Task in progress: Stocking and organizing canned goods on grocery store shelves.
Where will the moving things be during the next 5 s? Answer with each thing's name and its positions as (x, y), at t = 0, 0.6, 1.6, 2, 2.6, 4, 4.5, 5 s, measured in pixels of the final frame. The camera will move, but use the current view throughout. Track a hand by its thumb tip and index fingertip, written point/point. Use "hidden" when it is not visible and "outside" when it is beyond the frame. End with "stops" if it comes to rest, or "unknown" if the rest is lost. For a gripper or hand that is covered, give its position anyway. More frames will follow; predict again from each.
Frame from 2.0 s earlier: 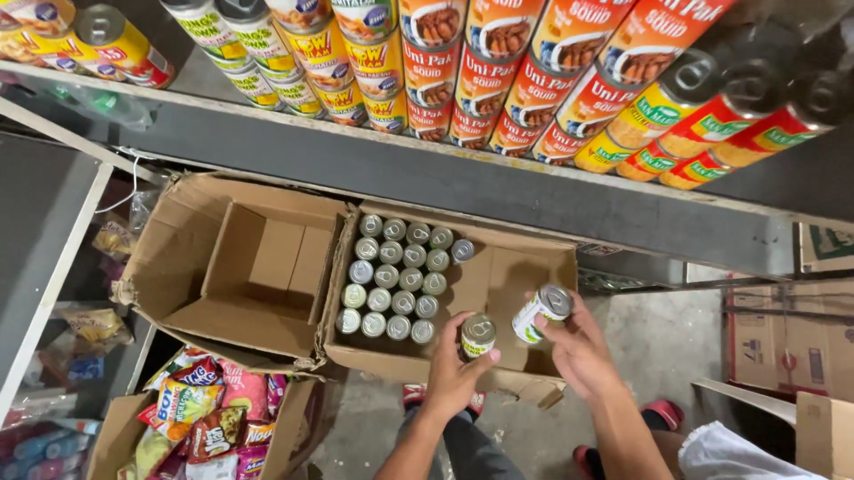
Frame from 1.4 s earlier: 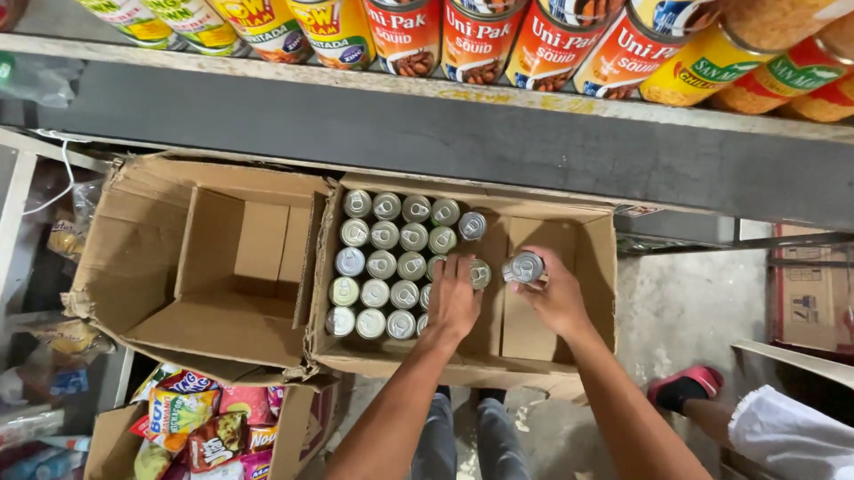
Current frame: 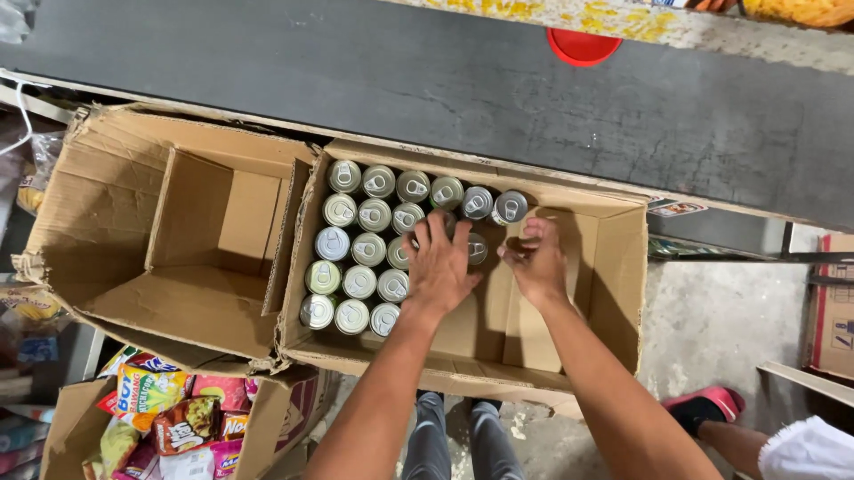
gold-lidded Young's Town can: (474, 249) (472, 255) (538, 213) (538, 210) (534, 201) stops
left hand: (460, 271)/(462, 225) (474, 228)/(470, 228) (498, 222)/(504, 195) (497, 213)/(500, 196) (500, 277)/(501, 267) unknown
right hand: (503, 249)/(534, 223) (499, 231)/(524, 204) (522, 231)/(554, 209) (522, 234)/(555, 213) (558, 295)/(566, 276) unknown

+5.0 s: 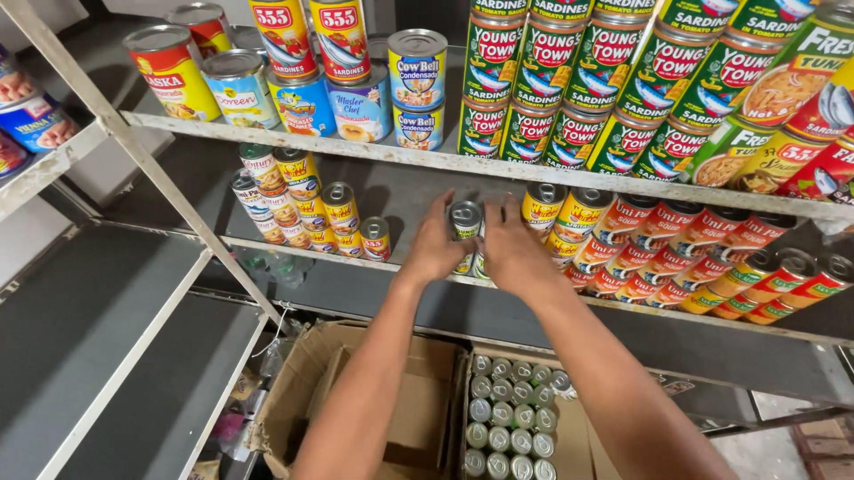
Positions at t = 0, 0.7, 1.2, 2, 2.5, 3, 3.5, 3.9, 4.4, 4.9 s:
silver-lidded Young's Town can: (464, 221) (449, 269) (572, 386) (710, 450) (660, 433) (650, 411) (638, 405) (641, 404) (628, 401) (628, 401)
silver-lidded Young's Town can: (499, 247) (491, 277) (614, 393) (733, 457) (701, 444) (664, 417) (655, 412) (656, 411) (632, 403) (632, 403)
left hand: (474, 243)/(447, 189) (463, 283)/(448, 234) (579, 363)/(579, 333) (773, 476)/(734, 419) (683, 445)/(670, 409) (661, 420)/(657, 389) (645, 415)/(643, 389) (647, 408)/(647, 391) (628, 436)/(621, 415) (599, 451)/(583, 443)
right hand: (485, 247)/(491, 200) (476, 291)/(511, 231) (646, 364)/(620, 342) (762, 475)/(754, 429) (724, 453)/(720, 420) (684, 424)/(679, 395) (679, 416)/(680, 401) (684, 419)/(684, 404) (703, 437)/(702, 432) (689, 467)/(657, 479)

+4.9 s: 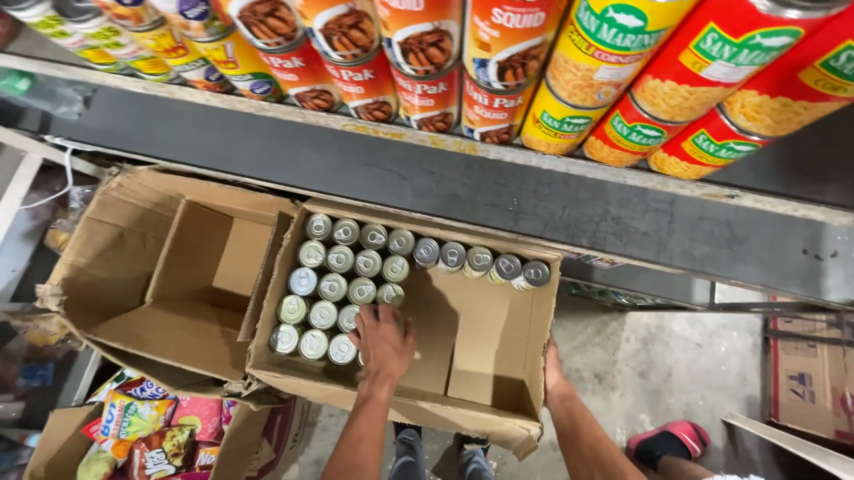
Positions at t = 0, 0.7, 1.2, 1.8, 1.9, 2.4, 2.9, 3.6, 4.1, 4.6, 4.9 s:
silver-lidded Young's Town can: (60, 32) (60, 32) (60, 32) (24, 6) (52, 17) outside outside (377, 317) (426, 306) (416, 290) (421, 280)
silver-lidded Young's Town can: (123, 48) (123, 48) (123, 48) (34, 14) (16, 7) outside outside (471, 327) (487, 322) (465, 297) (453, 285)
left hand: (408, 322)/(393, 313) (404, 323)/(391, 309) (21, 202)/(6, 175) (3, 40)/outside (21, 48)/outside outside outside (388, 355)/(382, 282) (442, 331)/(432, 289) (421, 309)/(412, 275) (420, 295)/(419, 265)
right hand: (548, 330)/(514, 338) (454, 318)/(448, 303) (86, 211)/(95, 175) (22, 84)/outside (33, 73)/outside outside outside (484, 306)/(463, 281) (471, 322)/(488, 292) (452, 308)/(469, 278) (445, 299)/(464, 278)

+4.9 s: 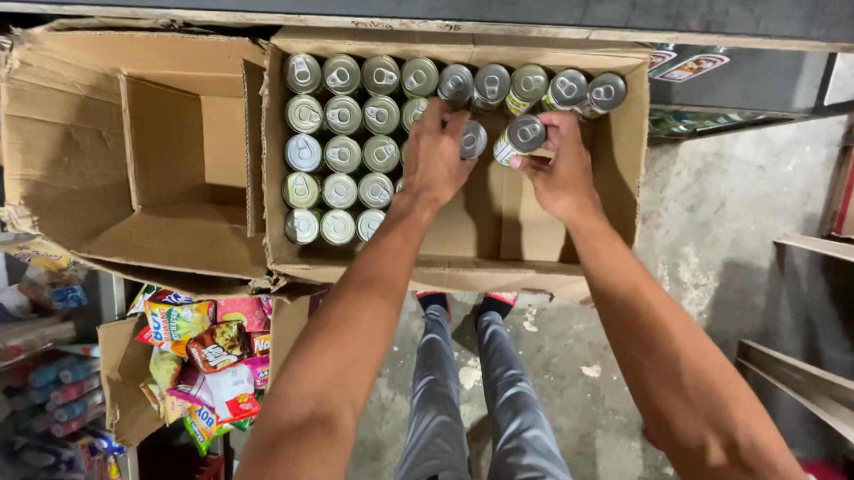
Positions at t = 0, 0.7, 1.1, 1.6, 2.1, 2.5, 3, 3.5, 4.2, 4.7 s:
silver-lidded Young's Town can: (470, 139) (476, 128) (477, 123) (474, 123) (457, 124) (456, 126) (446, 154) stops
silver-lidded Young's Town can: (520, 139) (508, 129) (508, 125) (507, 125) (486, 120) (486, 125) (484, 153) stops
left hand: (473, 162)/(466, 115) (465, 150)/(466, 107) (468, 149)/(463, 104) (471, 153)/(459, 101) (455, 152)/(447, 103) (455, 151)/(442, 108) (449, 155)/(432, 96) (428, 270)/(439, 285) unknown
right hand: (511, 162)/(539, 124) (500, 154)/(521, 115) (502, 149)/(525, 110) (492, 146)/(525, 110) (474, 143)/(499, 103) (476, 143)/(507, 113) (493, 150)/(523, 116) (496, 268)/(497, 247) unknown

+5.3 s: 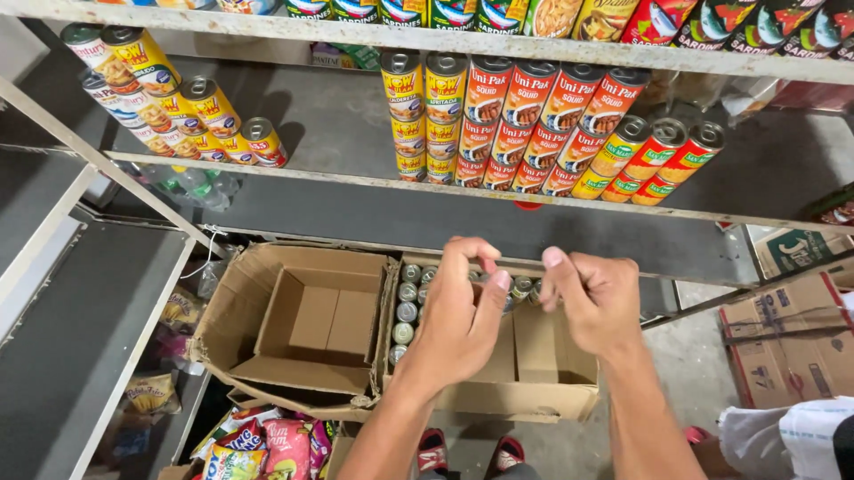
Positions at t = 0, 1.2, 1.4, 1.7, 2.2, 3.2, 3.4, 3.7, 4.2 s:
silver-lidded Young's Town can: (557, 282) (557, 282) (558, 293) (550, 298) (546, 326) (494, 338) stops
silver-lidded Young's Town can: (575, 286) (575, 286) (576, 297) (569, 302) (563, 321) (515, 338) (514, 336) stops
left hand: (498, 268)/(488, 280) (574, 319)/(573, 309) (569, 311)/(569, 285) (559, 303)/(560, 284) (558, 329)/(548, 305) (501, 339)/(500, 323) (501, 339)/(500, 323) (530, 328)/(518, 302) (500, 320)/(508, 305)
right hand: (561, 249)/(558, 292) (596, 303)/(602, 287) (586, 306)/(590, 285) (575, 310)/(579, 287) (568, 323)/(572, 295) (514, 336)/(525, 315) (516, 338)/(526, 310) (536, 327)/(542, 301) (538, 307)/(550, 295)

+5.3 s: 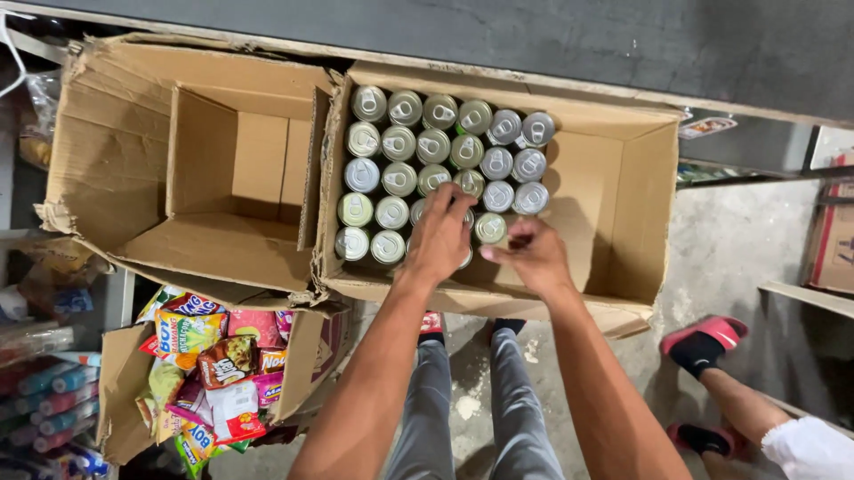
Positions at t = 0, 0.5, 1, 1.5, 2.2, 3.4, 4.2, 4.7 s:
left hand: (464, 227)/(473, 199) (487, 235)/(460, 162) (486, 215)/(465, 165) (485, 216)/(464, 164) (501, 207)/(491, 157) unknown
right hand: (490, 250)/(516, 230) (528, 229)/(537, 170) (586, 147)/(558, 141) (520, 160)/(535, 137) (531, 155)/(537, 135) outside/(523, 440) outside unknown

